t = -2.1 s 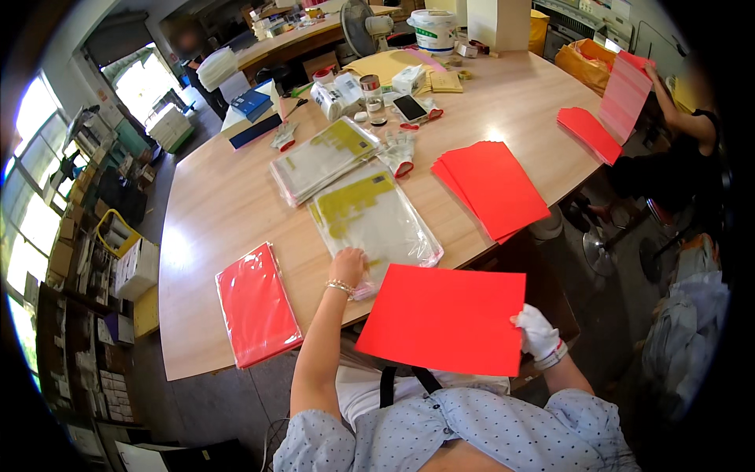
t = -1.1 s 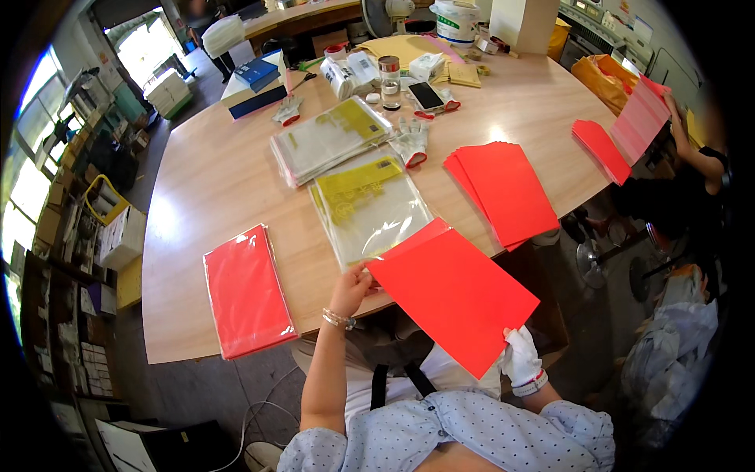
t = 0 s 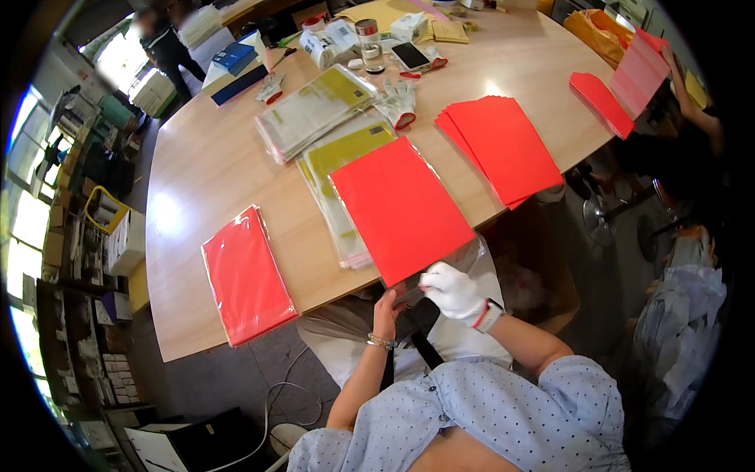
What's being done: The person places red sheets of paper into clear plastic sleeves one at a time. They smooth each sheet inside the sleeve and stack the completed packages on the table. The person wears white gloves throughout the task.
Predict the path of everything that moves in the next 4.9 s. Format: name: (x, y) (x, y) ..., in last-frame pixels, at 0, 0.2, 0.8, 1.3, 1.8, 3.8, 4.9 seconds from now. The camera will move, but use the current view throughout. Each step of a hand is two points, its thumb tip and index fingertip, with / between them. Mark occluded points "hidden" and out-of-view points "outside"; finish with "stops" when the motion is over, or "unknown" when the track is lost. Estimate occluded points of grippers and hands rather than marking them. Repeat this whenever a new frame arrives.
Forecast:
red paper sheet: (401, 209) (403, 208) (397, 211) (399, 213) (344, 231) (245, 274) (245, 274)
clear plastic sleeve: (401, 209) (403, 208) (397, 211) (399, 213) (344, 231) (245, 274) (245, 274)
red paper sheet: (507, 147) (507, 147) (507, 147) (507, 147) (507, 147) (523, 178) (459, 259)
clear plastic sleeve: hidden hidden hidden hidden (393, 182) (393, 182) (354, 183)
left hand: (391, 291)/(400, 284) (387, 288)/(402, 283) (376, 298)/(370, 293) (378, 279)/(371, 286) (316, 301)/(310, 291) (364, 220)/(363, 218) (359, 231)/(360, 221)
right hand: (427, 289)/(426, 285) (400, 295)/(401, 289) (512, 274)/(510, 262) (470, 239)/(474, 242) (417, 264)/(415, 268) (550, 214)/(546, 215) (510, 302)/(505, 298)

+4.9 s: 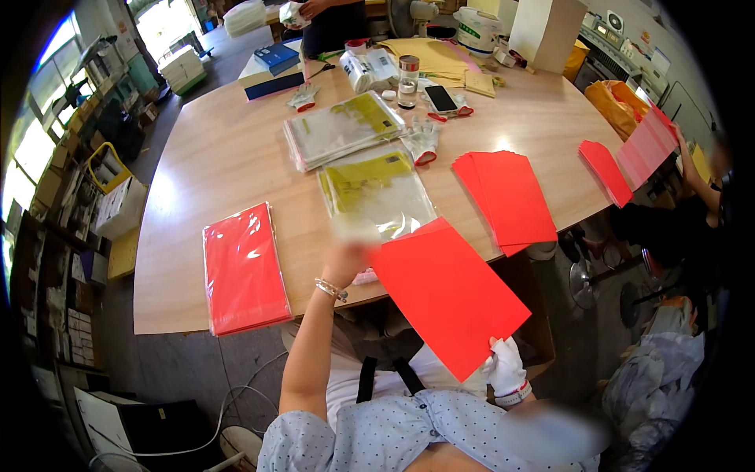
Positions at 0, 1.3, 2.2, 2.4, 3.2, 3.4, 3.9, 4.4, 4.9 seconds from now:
red paper sheet: (452, 294) (412, 247) (396, 243) (405, 243) (399, 244) (400, 247) (290, 246) (245, 268) (245, 265)
clear plastic sleeve: (377, 203) (401, 236) (399, 243) (408, 242) (404, 242) (403, 245) (289, 246) (245, 268) (245, 265)
left hand: (364, 251)/(365, 242) (436, 318)/(435, 311) (370, 315)/(384, 317) (373, 316)/(388, 320) (365, 305)/(361, 310) (364, 305)/(365, 306) (255, 316)/(247, 303) (251, 298)/(238, 281) (320, 278)/(318, 267)
right hand: (494, 338)/(490, 333) (453, 298)/(445, 300) (470, 301)/(466, 300) (544, 307)/(546, 309) (461, 279)/(465, 282) (461, 280)/(459, 285) (361, 297)/(354, 296) (314, 310)/(314, 304) (503, 247)/(506, 234)

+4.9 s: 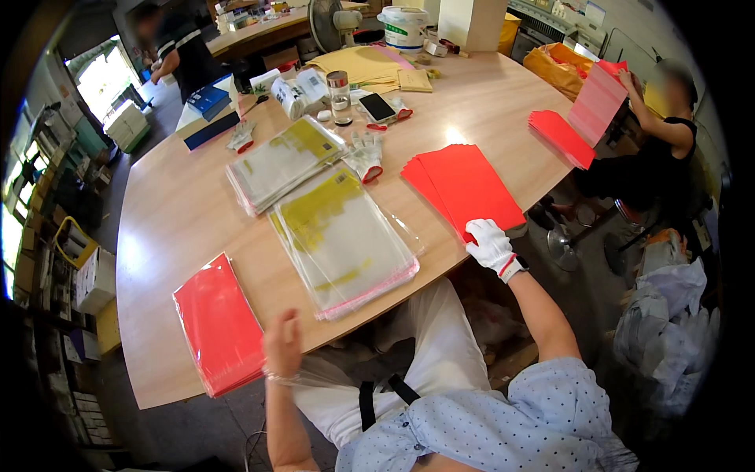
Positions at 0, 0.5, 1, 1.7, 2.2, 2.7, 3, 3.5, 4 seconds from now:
red paper sheet: (470, 191) (473, 216) (483, 221) (417, 304) (419, 302) (382, 272) (366, 257) (364, 256) (363, 262)
clear plastic sleeve: (342, 240) (342, 240) (338, 239) (332, 232) (329, 241) (360, 252) (365, 257) (364, 256) (363, 262)
left hand: (293, 323)/(288, 311) (371, 274)/(361, 275) (335, 284)/(331, 286) (321, 282)/(315, 282) (359, 302)/(353, 288) (412, 326)/(411, 321) (389, 330)/(384, 317) (356, 335)/(368, 332) (351, 348)/(344, 340)
right hand: (469, 242)/(470, 229) (479, 276)/(483, 268) (512, 250)/(509, 252) (481, 321)/(474, 319) (481, 324)/(473, 322) (432, 310)/(427, 313) (416, 309)/(409, 314) (369, 344)/(368, 339) (497, 309)/(497, 302)

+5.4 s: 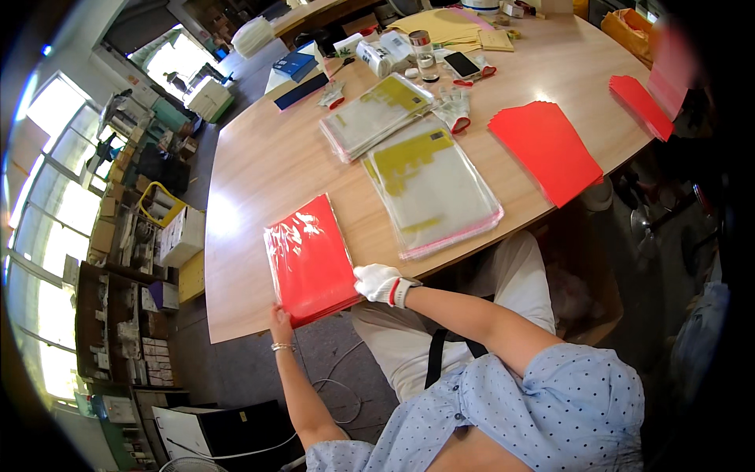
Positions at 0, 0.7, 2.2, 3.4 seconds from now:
red paper sheet: (549, 151) (549, 151) (509, 283) (511, 254)
left hand: (288, 311)/(282, 300) (281, 314)/(269, 308) (431, 221)/(430, 217) (429, 232)/(432, 226)
right hand: (361, 279)/(365, 277) (379, 288)/(377, 286) (575, 289)/(563, 284) (569, 287)/(558, 279)

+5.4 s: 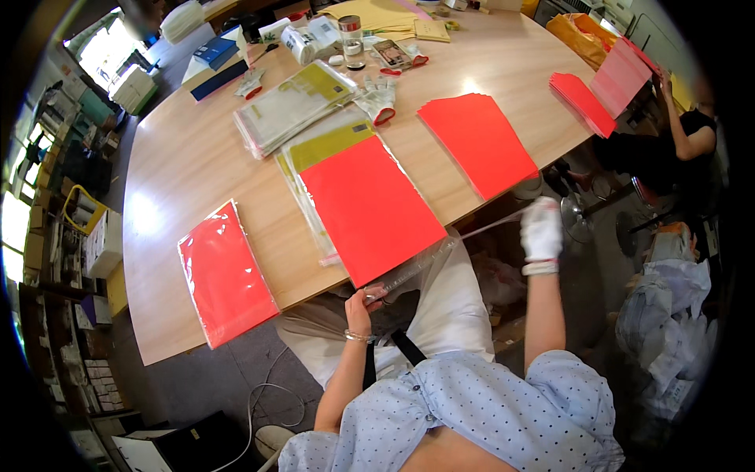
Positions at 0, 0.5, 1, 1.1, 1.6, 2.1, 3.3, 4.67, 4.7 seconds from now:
red paper sheet: (372, 208) (369, 210) (368, 215) (369, 215) (227, 261) (253, 269) (223, 273) stops
clear plastic sleeve: (372, 208) (369, 210) (368, 215) (369, 215) (227, 261) (253, 269) (223, 273) stops
red paper sheet: (480, 144) (480, 144) (480, 144) (480, 144) (480, 144) (480, 144) (480, 144) (487, 170) (483, 172)
left hand: (356, 289)/(376, 287) (363, 290)/(359, 284) (349, 283)/(346, 285) (354, 281)/(347, 278) (211, 325)/(203, 312) (209, 323)/(190, 316) (208, 329)/(199, 316) (248, 278)/(237, 265) (270, 268)/(263, 252)
right hand: (527, 207)/(524, 215) (452, 249)/(447, 238) (441, 233)/(448, 237) (444, 234)/(446, 242) (282, 290)/(285, 286) (363, 273)/(356, 266) (280, 305)/(275, 298) (500, 227)/(501, 216) (498, 233)/(500, 221)

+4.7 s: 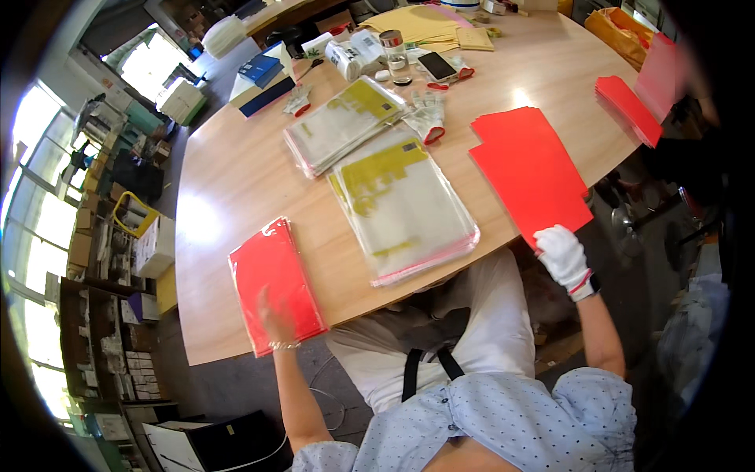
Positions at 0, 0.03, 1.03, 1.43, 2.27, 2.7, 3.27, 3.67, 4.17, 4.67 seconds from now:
red paper sheet: (533, 189) (530, 191) (477, 277) (487, 275) (450, 245) (430, 227) (431, 227) (429, 228) (427, 233) (358, 253)
clear plastic sleeve: (403, 206) (403, 206) (397, 194) (392, 190) (441, 228) (430, 227) (431, 227) (429, 228) (427, 233) (358, 253)
left hand: (299, 295)/(288, 283) (320, 286)/(314, 270) (376, 237)/(368, 232) (388, 245)/(395, 239) (474, 306)/(471, 294) (426, 307)/(432, 298) (409, 307)/(427, 304) (409, 312)/(404, 303) (401, 300)/(399, 308) (328, 325)/(325, 317)
right hand: (546, 248)/(547, 237) (544, 253)/(546, 242) (533, 312)/(529, 309) (544, 307)/(539, 299) (495, 292)/(488, 293) (461, 302)/(459, 301) (603, 249)/(602, 252) (515, 269)/(512, 258) (497, 255)/(499, 256) (434, 288)/(428, 286)

